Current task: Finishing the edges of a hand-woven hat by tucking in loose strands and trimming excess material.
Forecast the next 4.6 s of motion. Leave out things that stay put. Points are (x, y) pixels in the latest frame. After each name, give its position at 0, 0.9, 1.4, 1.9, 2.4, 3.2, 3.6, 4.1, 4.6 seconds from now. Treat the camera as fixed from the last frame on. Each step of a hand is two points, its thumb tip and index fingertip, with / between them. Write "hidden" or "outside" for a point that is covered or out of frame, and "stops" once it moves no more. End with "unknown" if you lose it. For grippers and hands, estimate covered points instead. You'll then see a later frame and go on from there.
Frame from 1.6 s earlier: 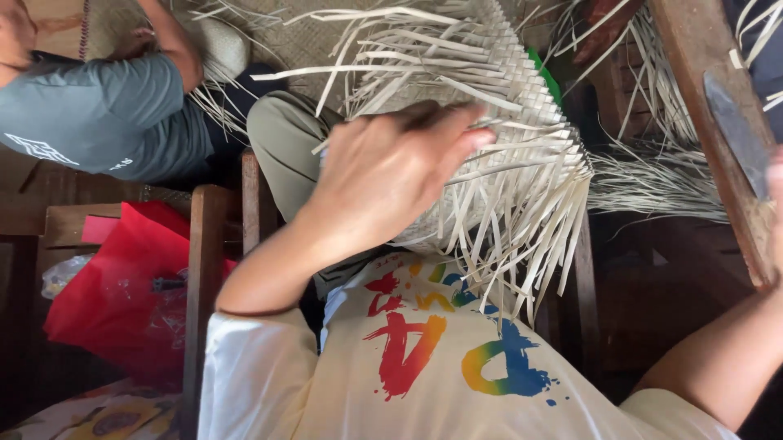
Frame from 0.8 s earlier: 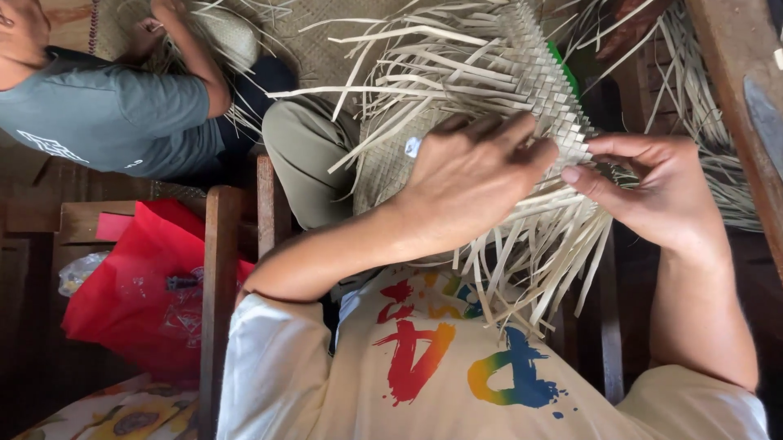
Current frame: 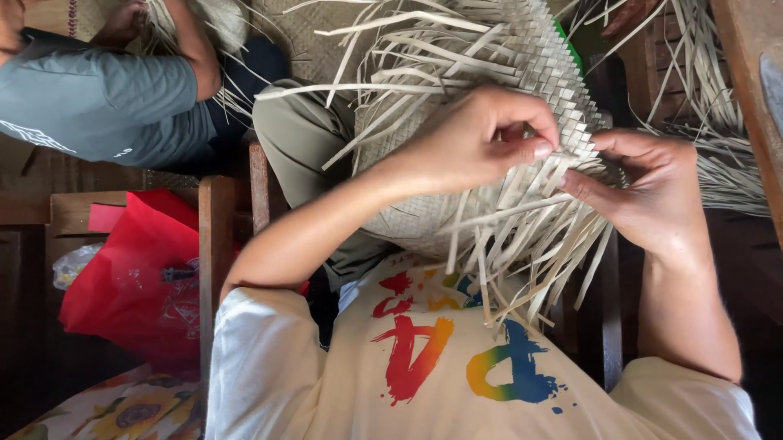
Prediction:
hand-woven straw hat with loose strands: (492, 141) (473, 128) (484, 130) (491, 141) (495, 148) (493, 148) (489, 149) stops
left hand: (539, 152)/(548, 158) (519, 144)/(535, 132) (533, 145)/(528, 127) (529, 145)/(543, 149) (537, 153)/(548, 154) (535, 156)/(538, 155) (538, 146)/(541, 163) (479, 156)/(546, 163) (535, 159)/(535, 163)
right hand: (560, 178)/(578, 145) (559, 140)/(563, 135) (557, 142)/(559, 136) (568, 171)/(571, 151) (572, 171)/(567, 151) (571, 173)/(580, 157) (575, 181)/(583, 159) (576, 178)/(579, 162) (571, 172)/(581, 160)

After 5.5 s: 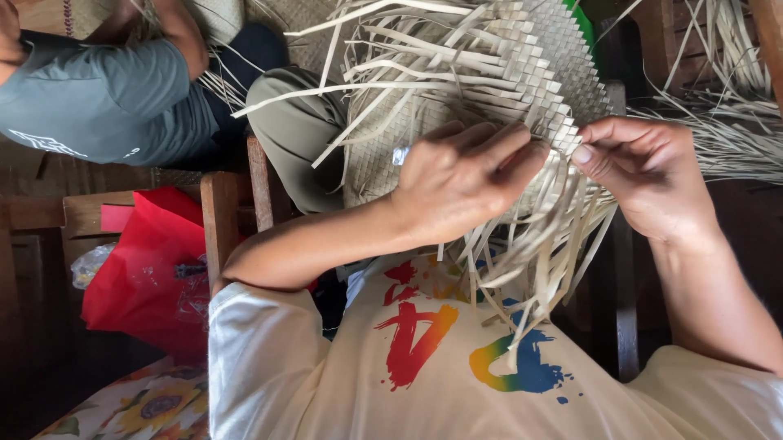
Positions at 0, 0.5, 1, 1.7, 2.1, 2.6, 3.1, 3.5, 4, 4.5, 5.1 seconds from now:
left hand: (510, 158)/(541, 143) (521, 132)/(542, 150) (541, 157)/(540, 155) (534, 150)/(533, 155) (542, 173)/(528, 138) (528, 145)/(525, 147) (537, 136)/(528, 142) (535, 122)/(520, 133) (543, 120)/(532, 129) (540, 118)/(533, 127) (547, 125)/(533, 128)
right hand: (570, 156)/(567, 144) (572, 159)/(574, 144) (574, 158)/(587, 142) (557, 190)/(583, 154) (560, 179)/(585, 145) (556, 184)/(583, 125) (559, 163)/(562, 150) (601, 159)/(599, 142) outside (613, 212)/(587, 189) (620, 129)/(627, 122)

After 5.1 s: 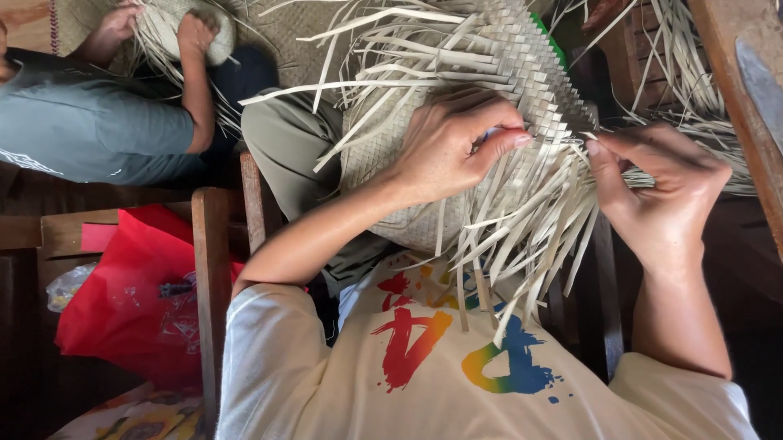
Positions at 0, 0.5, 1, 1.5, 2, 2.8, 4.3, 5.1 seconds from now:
hand-woven straw hat with loose strands: (475, 139) (472, 140) (469, 137) (463, 135) (462, 135) (458, 135) stops
left hand: (528, 133)/(516, 137) (525, 134)/(512, 140) (523, 143)/(511, 144) (512, 140)/(500, 146) (498, 148)/(508, 157) (480, 138)/(476, 147) (405, 154)/(406, 165) (440, 173)/(450, 163)
right hand: (592, 139)/(598, 132) (587, 140)/(594, 131) (569, 150)/(576, 140) (540, 160)/(553, 154) (529, 162)/(547, 142) (519, 161)/(540, 141) (517, 171)/(537, 149) (554, 135)/(598, 180)

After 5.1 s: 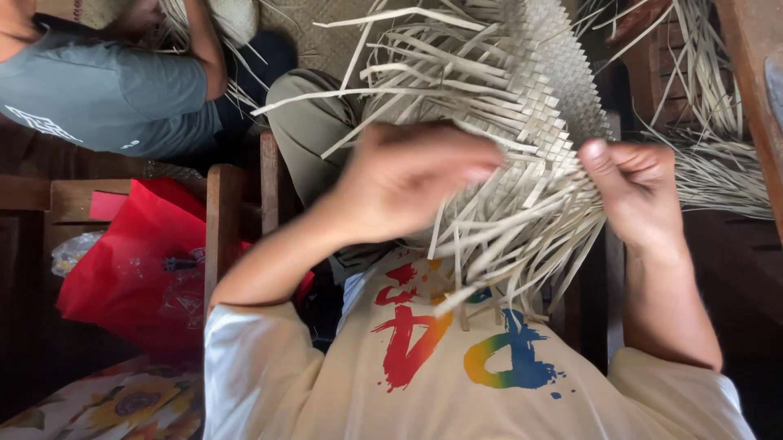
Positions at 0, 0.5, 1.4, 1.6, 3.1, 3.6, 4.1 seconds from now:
hand-woven straw hat with loose strands: (487, 132) (493, 133) (490, 129) (488, 132) (503, 140) stops
left hand: (480, 172)/(494, 162) (577, 206)/(543, 166) (545, 158)/(546, 149) (539, 147)/(542, 162) (557, 155)/(557, 166) (541, 145)/(549, 164) (536, 143)/(540, 162)
right hand: (588, 145)/(628, 193) (572, 186)/(567, 168) (578, 158)/(576, 164) (578, 165)/(583, 158) (577, 184)/(591, 166) (581, 182)/(592, 165) (580, 177)/(590, 163)

